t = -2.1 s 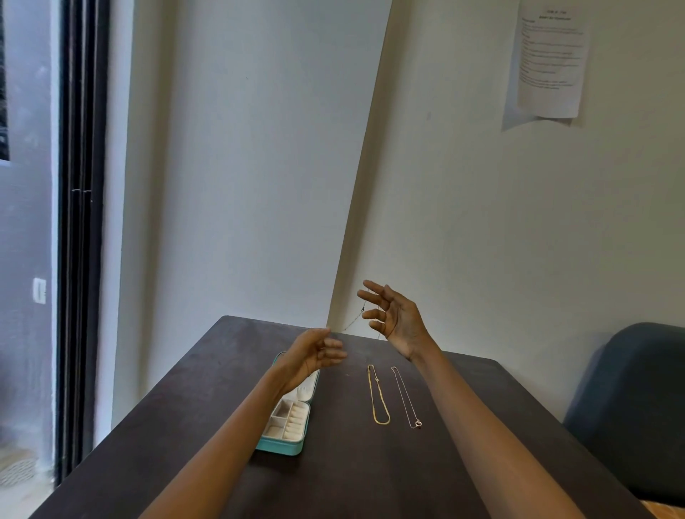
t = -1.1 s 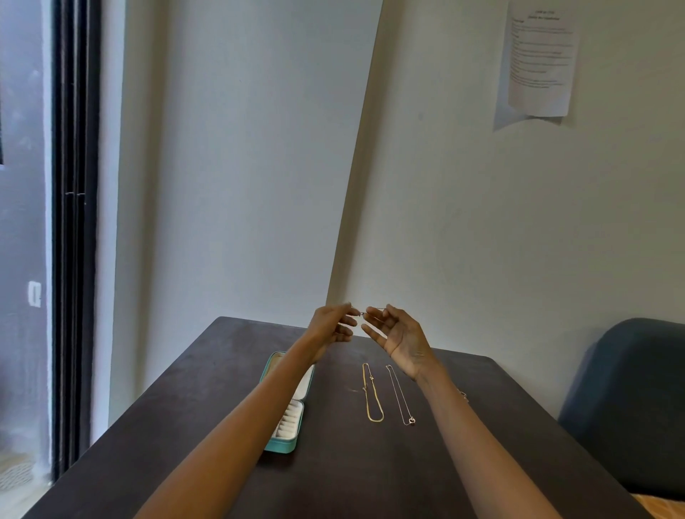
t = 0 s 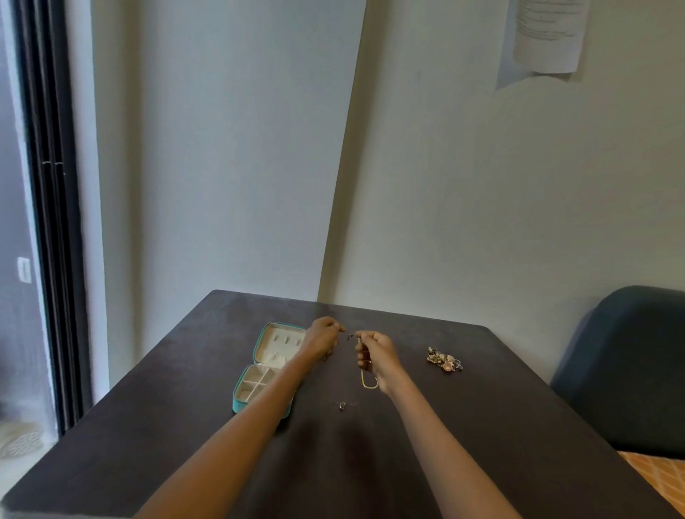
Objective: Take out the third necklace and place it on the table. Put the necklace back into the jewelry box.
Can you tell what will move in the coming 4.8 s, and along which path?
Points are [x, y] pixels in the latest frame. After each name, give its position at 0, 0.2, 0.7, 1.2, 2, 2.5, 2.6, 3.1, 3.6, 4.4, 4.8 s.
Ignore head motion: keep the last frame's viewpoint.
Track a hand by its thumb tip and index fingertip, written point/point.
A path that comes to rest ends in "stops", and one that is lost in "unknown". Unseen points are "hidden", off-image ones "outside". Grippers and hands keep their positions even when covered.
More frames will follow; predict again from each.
thin necklace with small dark pendant: [345, 369] [342, 368] [344, 349] [348, 345] [354, 347] [354, 347] [352, 347] [351, 346] [350, 369] stops
thin necklace with ring pendant: [395, 362] [395, 362] [395, 362] [395, 362] [395, 362] [395, 362] [395, 362] [395, 362] [395, 362] [393, 368] [404, 335]
left hand: [332, 328]/[343, 332] [335, 336]/[339, 341] [329, 329]/[328, 326] [335, 332]/[340, 332] [337, 331]/[345, 330] [333, 333]/[342, 329] [333, 332]/[341, 329] [332, 330]/[341, 328] [362, 317]/[367, 316] [383, 327]/[384, 323] [404, 284]/[414, 304]
right hand: [364, 338]/[353, 338] [363, 338]/[355, 339] [352, 330]/[346, 333] [359, 358]/[341, 359] [363, 382]/[343, 385] [366, 380]/[346, 378] [366, 379]/[346, 379] [367, 382]/[346, 377] [402, 335]/[392, 335] [390, 326]/[394, 335] [411, 289]/[414, 297]

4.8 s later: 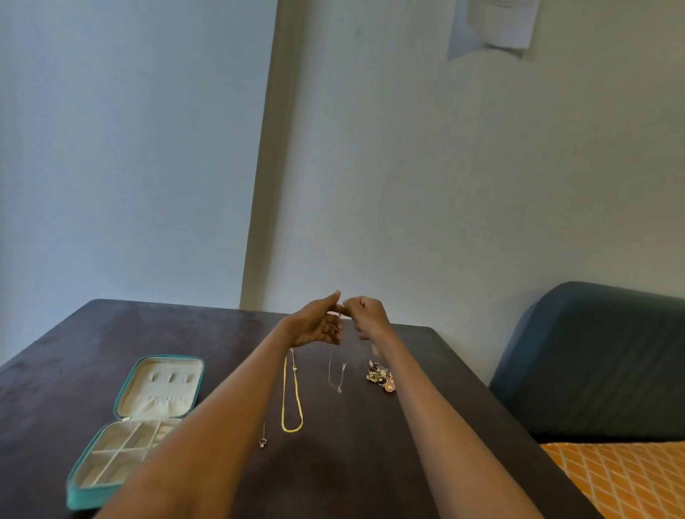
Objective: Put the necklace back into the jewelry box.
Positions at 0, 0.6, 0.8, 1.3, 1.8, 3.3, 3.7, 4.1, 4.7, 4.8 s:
thin necklace with ring pendant: [337, 364] [334, 390] [329, 377] [305, 393] [307, 387] [289, 402] [283, 400] [264, 388] [262, 383] [261, 382]
left hand: [340, 295]/[351, 319] [324, 281]/[331, 299] [311, 286]/[309, 310] [301, 301]/[314, 303] [307, 314]/[310, 340] [292, 347]/[296, 379] [276, 340]/[314, 368] [240, 338]/[288, 350] [252, 361]/[284, 360] [260, 363]/[284, 361]
right hand: [348, 302]/[351, 312] [354, 323]/[355, 335] [349, 328]/[339, 336] [310, 336]/[307, 352] [329, 318]/[327, 340] [312, 339]/[315, 350] [302, 348]/[302, 355] [289, 374]/[288, 373] [285, 354]/[278, 359] [283, 350]/[276, 355]

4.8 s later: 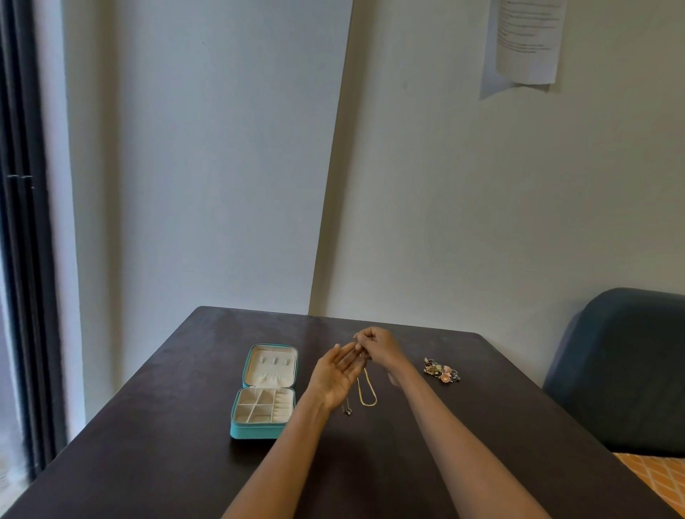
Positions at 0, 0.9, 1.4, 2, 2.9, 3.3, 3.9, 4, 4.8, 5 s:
thin necklace with ring pendant: [356, 349] [302, 344] [278, 356] [261, 373] [257, 368] stops
left hand: [342, 346]/[359, 345] [298, 334]/[297, 329] [250, 340]/[251, 337] [242, 356]/[244, 351] [251, 363]/[255, 348] [250, 362]/[253, 348] [248, 362]/[249, 344] [248, 364]/[249, 345] [248, 366]/[251, 353] [238, 356]/[249, 356]
right hand: [358, 337]/[353, 341] [300, 336]/[300, 335] [280, 338]/[279, 342] [261, 359]/[263, 361] [259, 339]/[263, 345] [262, 339]/[261, 340] [272, 381]/[256, 381] [271, 382]/[256, 382] [267, 391]/[255, 389] [292, 375]/[283, 356]

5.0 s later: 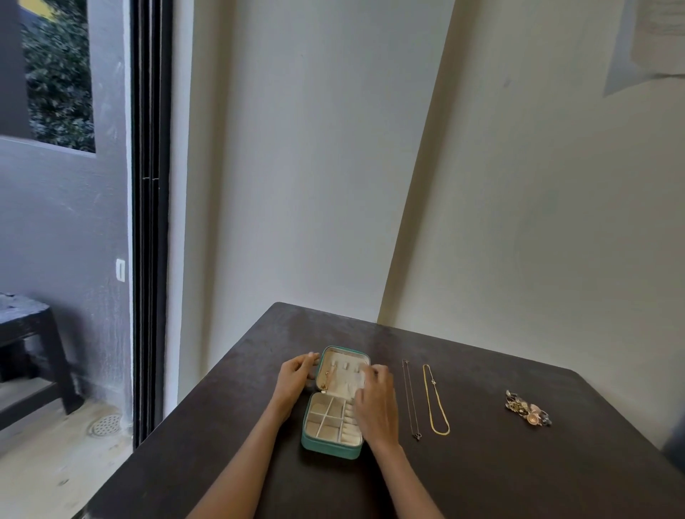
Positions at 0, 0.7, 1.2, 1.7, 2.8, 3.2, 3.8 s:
thin necklace with small dark pendant: [411, 401] [411, 401] [411, 401] [414, 396] [437, 373] [437, 397] [437, 367]
left hand: [314, 357]/[323, 358] [337, 310]/[348, 324] [393, 325]/[399, 336] [401, 326]/[406, 335] [412, 298]/[427, 302] [418, 331]/[434, 344] [411, 313]/[424, 323]
right hand: [364, 385]/[356, 364] [390, 363]/[386, 357] [418, 360]/[415, 365] [408, 358]/[411, 366] [447, 353]/[457, 362] [424, 333]/[437, 355] [429, 343]/[432, 365]

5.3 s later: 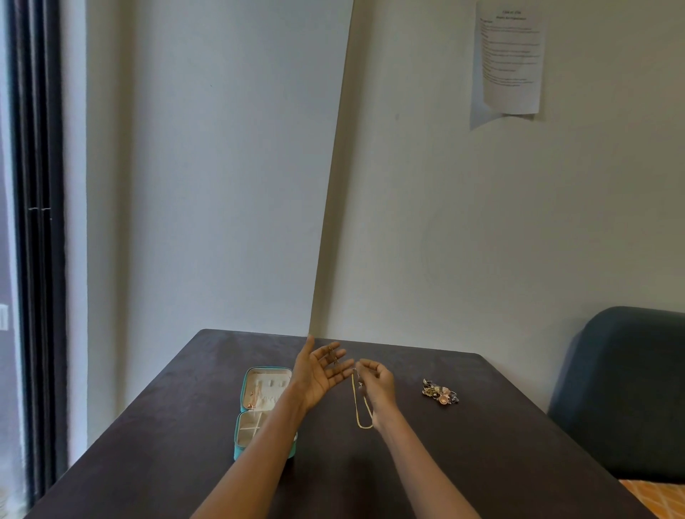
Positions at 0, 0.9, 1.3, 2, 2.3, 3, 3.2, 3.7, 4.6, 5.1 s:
thin necklace with small dark pendant: [353, 375] [336, 355] [312, 333] [275, 382] [271, 392] [273, 391] [273, 390] [272, 389] [273, 390] [272, 397]
left hand: [314, 336]/[342, 347] [310, 337]/[342, 342] [274, 331]/[293, 333] [246, 371]/[244, 377] [250, 382]/[240, 372] [250, 383]/[246, 367] [251, 383]/[247, 367] [249, 383]/[245, 363] [250, 385]/[247, 365] [244, 382]/[245, 373]
right hand: [357, 366]/[357, 365] [338, 340]/[335, 346] [316, 321]/[312, 329] [276, 365]/[271, 369] [270, 373]/[268, 381] [273, 384]/[276, 382] [269, 379]/[273, 374] [284, 382]/[275, 375] [282, 409]/[269, 405] [298, 394]/[286, 381]

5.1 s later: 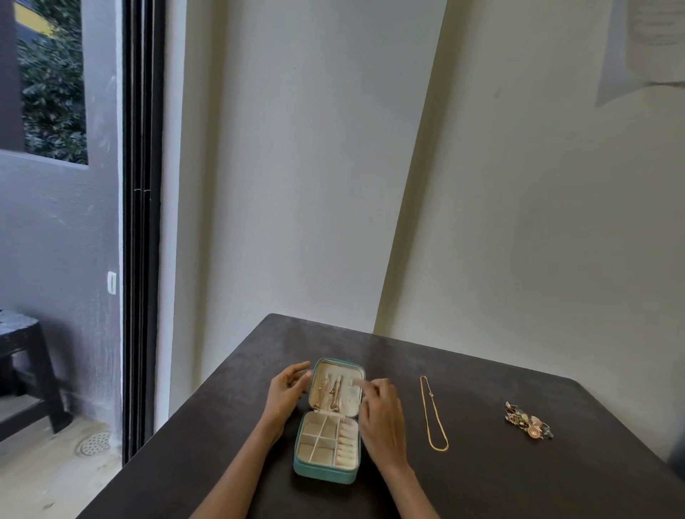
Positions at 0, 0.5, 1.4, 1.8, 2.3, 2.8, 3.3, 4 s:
thick gold chain necklace: [433, 414] [433, 414] [428, 418] [429, 411] [454, 401] [422, 410] [441, 406] [406, 391]
left hand: [310, 376]/[311, 366] [297, 353]/[309, 358] [416, 349]/[419, 359] [427, 348]/[437, 359] [434, 339]/[436, 358] [411, 354]/[419, 360] [433, 367]/[441, 389] [405, 370]/[411, 370]
right hand: [365, 399]/[353, 382] [372, 396]/[370, 386] [430, 381]/[434, 387] [429, 359]/[427, 372] [467, 359]/[469, 371] [417, 384]/[423, 398] [451, 363]/[456, 382] [410, 412]/[406, 416]

